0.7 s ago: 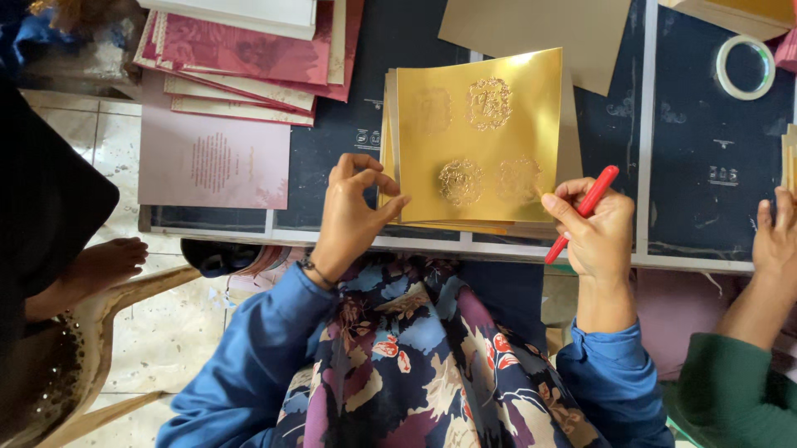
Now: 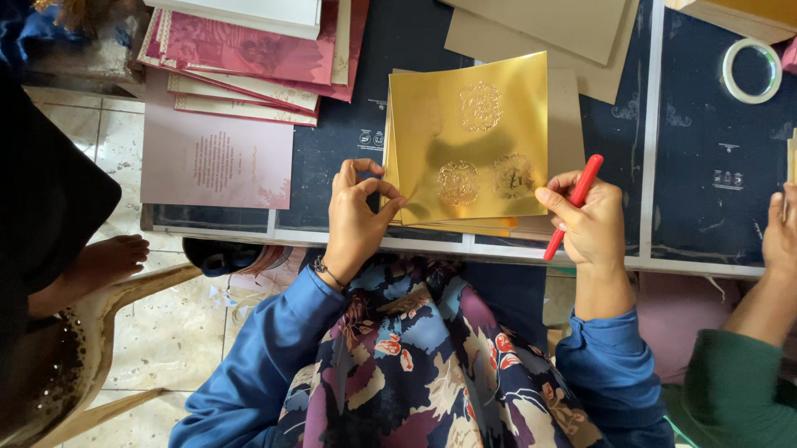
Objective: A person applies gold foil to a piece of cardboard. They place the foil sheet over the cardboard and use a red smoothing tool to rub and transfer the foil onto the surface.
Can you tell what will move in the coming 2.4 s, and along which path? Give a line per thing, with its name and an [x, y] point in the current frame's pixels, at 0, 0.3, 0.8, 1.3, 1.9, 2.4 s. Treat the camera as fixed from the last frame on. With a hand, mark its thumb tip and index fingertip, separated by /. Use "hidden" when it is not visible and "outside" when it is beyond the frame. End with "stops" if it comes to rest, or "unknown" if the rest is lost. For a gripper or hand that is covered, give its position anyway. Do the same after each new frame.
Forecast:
red smoothing tool: [573, 207] [574, 204] [561, 195] [555, 196] [561, 197] [608, 211]
left hand: [404, 201]/[394, 198] [406, 202]/[396, 198] [403, 202]/[393, 197] [402, 202]/[392, 197] [405, 204]/[392, 180] [398, 202]/[398, 159]
right hand: [537, 190]/[549, 190] [533, 190]/[547, 185] [525, 197]/[533, 187] [523, 198]/[530, 191] [527, 199]/[546, 187] [567, 196]/[594, 180]

